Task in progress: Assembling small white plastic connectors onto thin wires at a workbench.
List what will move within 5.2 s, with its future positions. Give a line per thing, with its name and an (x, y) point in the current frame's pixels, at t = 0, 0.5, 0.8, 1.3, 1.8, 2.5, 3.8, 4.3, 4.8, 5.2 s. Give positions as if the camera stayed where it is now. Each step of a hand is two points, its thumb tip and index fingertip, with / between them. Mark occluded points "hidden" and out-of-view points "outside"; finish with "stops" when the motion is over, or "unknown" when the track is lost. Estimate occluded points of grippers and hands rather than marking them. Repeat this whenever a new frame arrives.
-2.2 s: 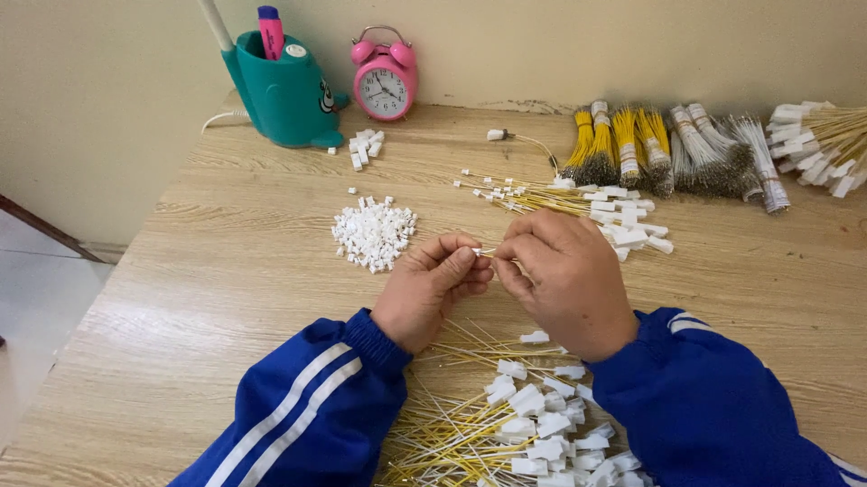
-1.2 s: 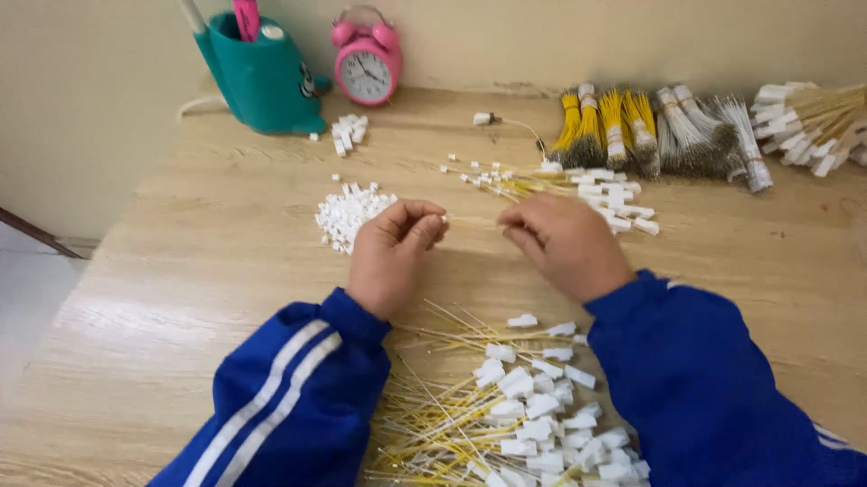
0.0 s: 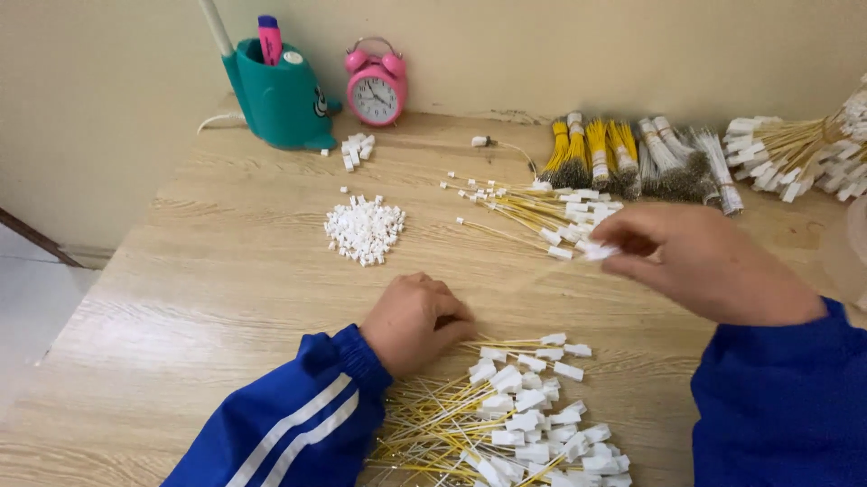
yellow and white wire pair with plug: (549, 272) (499, 245) (498, 248) (488, 251) (478, 264) (474, 252) (484, 239) (475, 233) stops
left hand: (478, 330)/(470, 325) (424, 246)/(443, 242) (426, 252)/(439, 243) (425, 253)/(426, 236) (426, 258)/(427, 237) (363, 209)/(364, 198) (445, 219)/(452, 225) (446, 221)/(458, 225) stops
right hand: (605, 270)/(598, 247) (568, 245)/(558, 230) (559, 249)/(551, 237) (541, 254)/(539, 241) (515, 274)/(513, 248) (464, 244)/(464, 246) (481, 234)/(476, 227) (487, 232)/(482, 226) (486, 233)/(485, 235) (490, 231)/(488, 237)

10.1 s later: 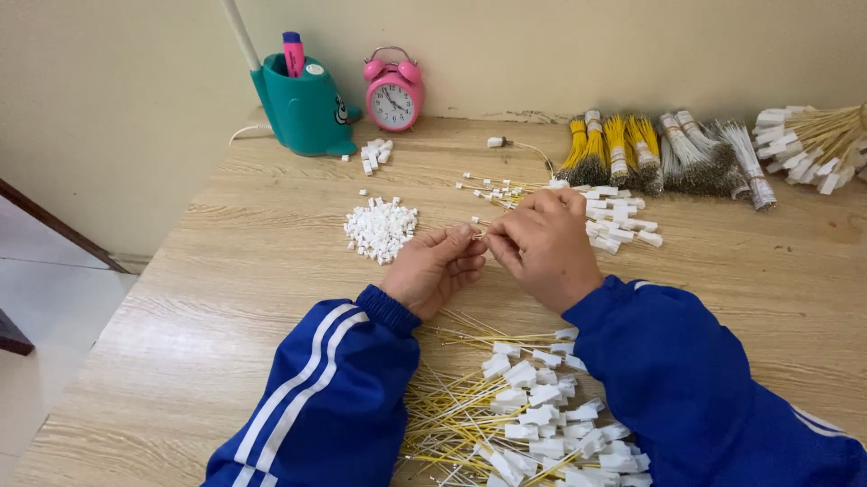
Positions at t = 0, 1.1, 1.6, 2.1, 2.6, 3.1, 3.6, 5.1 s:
yellow and white wire pair with plug: (488, 235) (501, 258) (510, 264) (510, 264) (510, 264) (510, 264) (510, 264) hidden
yellow and white wire pair with plug: (519, 337) (519, 337) (512, 337) (506, 327) (504, 323) (511, 320) (527, 315) (505, 233)
small white connector: (478, 235) hidden hidden hidden hidden hidden (451, 259) hidden
left hand: (469, 227)/(479, 234) (465, 229)/(464, 229) (474, 239)/(475, 227) (497, 274)/(503, 263) (501, 287)/(507, 277) (502, 312)/(510, 296) (513, 326)/(514, 307) (472, 243)/(471, 237)
right hand: (489, 230)/(499, 240) (526, 285)/(519, 277) (568, 341)/(569, 331) (561, 328)/(560, 319) (551, 320)/(549, 309) (558, 302)/(557, 297) (558, 310)/(564, 303) (551, 244)/(549, 231)

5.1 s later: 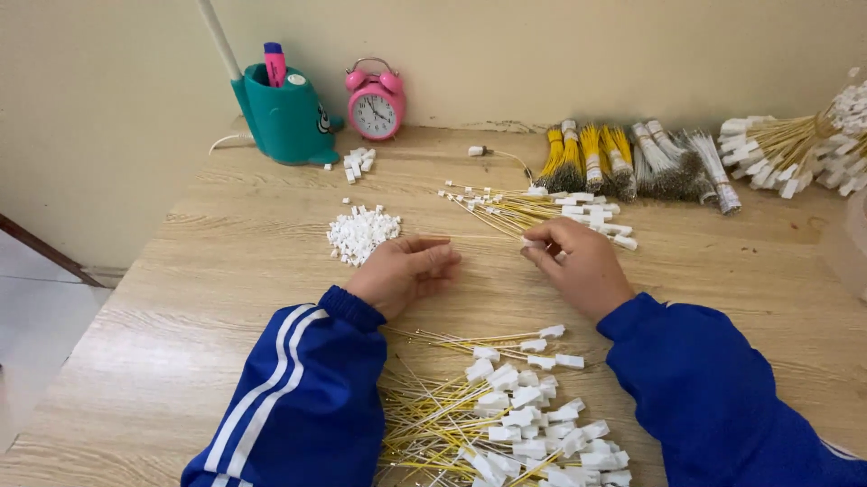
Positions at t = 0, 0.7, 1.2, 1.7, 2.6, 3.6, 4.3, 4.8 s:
yellow and white wire pair with plug: (485, 239) (483, 244) (461, 247) (474, 253) (476, 255) (472, 266) (471, 247) (475, 243)
left hand: (453, 249)/(452, 244) (439, 236)/(451, 241) (457, 248)/(461, 244) (422, 219)/(419, 210) (384, 243)/(393, 237) (418, 254)/(419, 250) (450, 246)/(452, 231) (451, 247)/(454, 233)
right hand: (530, 249)/(527, 237) (540, 241)/(537, 237) (466, 241)/(461, 240) (479, 252)/(475, 255) (480, 254)/(477, 256) (474, 266)/(472, 260) (485, 246)/(481, 245) (489, 239)/(488, 244)

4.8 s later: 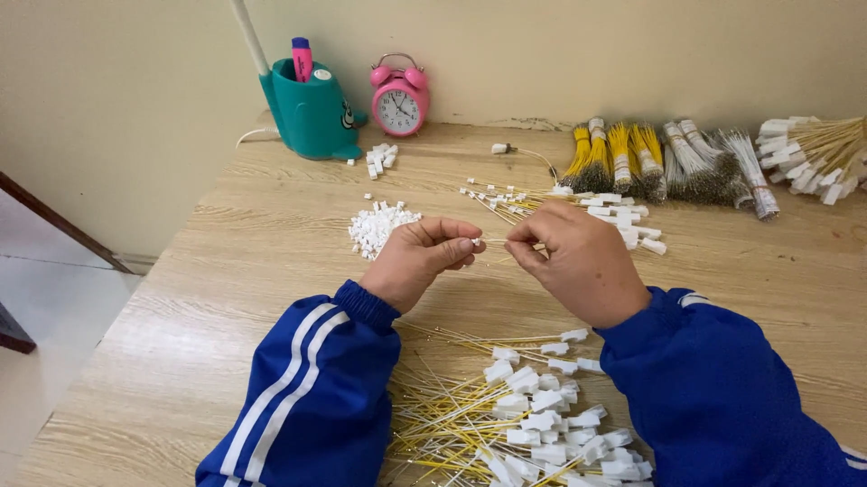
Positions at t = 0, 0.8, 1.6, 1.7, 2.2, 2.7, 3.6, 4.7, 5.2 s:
yellow and white wire pair with plug: (499, 242) (496, 246) (493, 252) (494, 243) (496, 243) (497, 242) (496, 243) (495, 245) (526, 255)
small white connector: (477, 241) (477, 242) (473, 237) (474, 239) (478, 241) (476, 240) (476, 242) (481, 242) (502, 245)
left hand: (474, 245)/(477, 232) (474, 243)/(478, 233) (469, 237)/(473, 228) (471, 240)/(474, 231) (472, 243)/(476, 232) (472, 242)/(475, 233) (472, 244)/(478, 235) (478, 244)/(481, 232) (469, 267)/(466, 245)
right hand: (514, 239)/(514, 244) (514, 239)/(512, 252) (502, 264)/(505, 263) (503, 255)/(508, 256) (511, 242)/(515, 250) (515, 238)/(515, 246) (513, 239)/(517, 250) (508, 238)/(516, 251) (522, 270)/(528, 262)

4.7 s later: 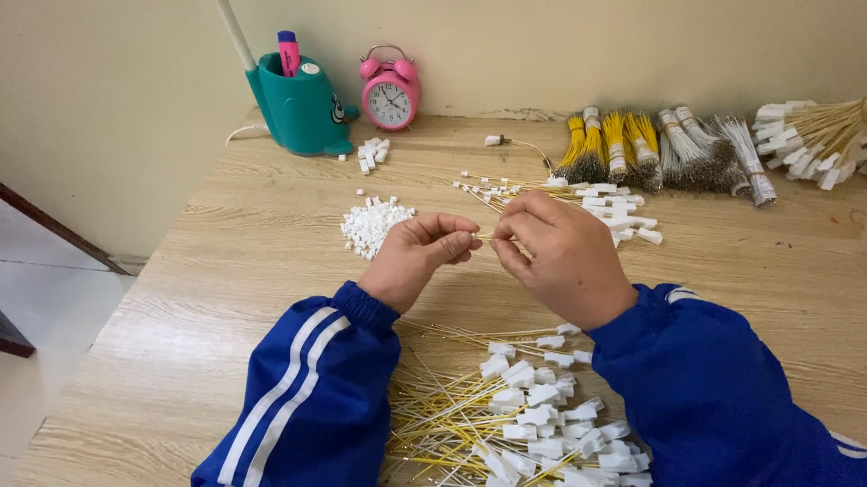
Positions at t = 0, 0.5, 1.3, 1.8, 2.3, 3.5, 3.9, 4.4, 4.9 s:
yellow and white wire pair with plug: (489, 238) (521, 247) (538, 248) (538, 248) (538, 248) hidden hidden hidden hidden
yellow and white wire pair with plug: (520, 333) (520, 333) (523, 309) (526, 235) (520, 239) (478, 234) stops
small white connector: (474, 235) (496, 238) (496, 238) (496, 238) (496, 238) hidden hidden hidden hidden
left hand: (471, 237)/(475, 225) (464, 261)/(460, 239) (457, 253)/(456, 247) (460, 241)/(470, 229) (455, 226)/(466, 231) (467, 225)/(469, 226) (454, 218)/(467, 210) (458, 226)/(463, 213) (466, 231)/(469, 222)
right hand: (501, 231)/(509, 244) (517, 262)/(522, 255) (568, 315)/(573, 310) (582, 262)/(583, 263) (579, 258)/(580, 255) (483, 247)/(480, 236) (488, 235)/(489, 233) (490, 241)/(489, 234) (497, 240)/(495, 239)

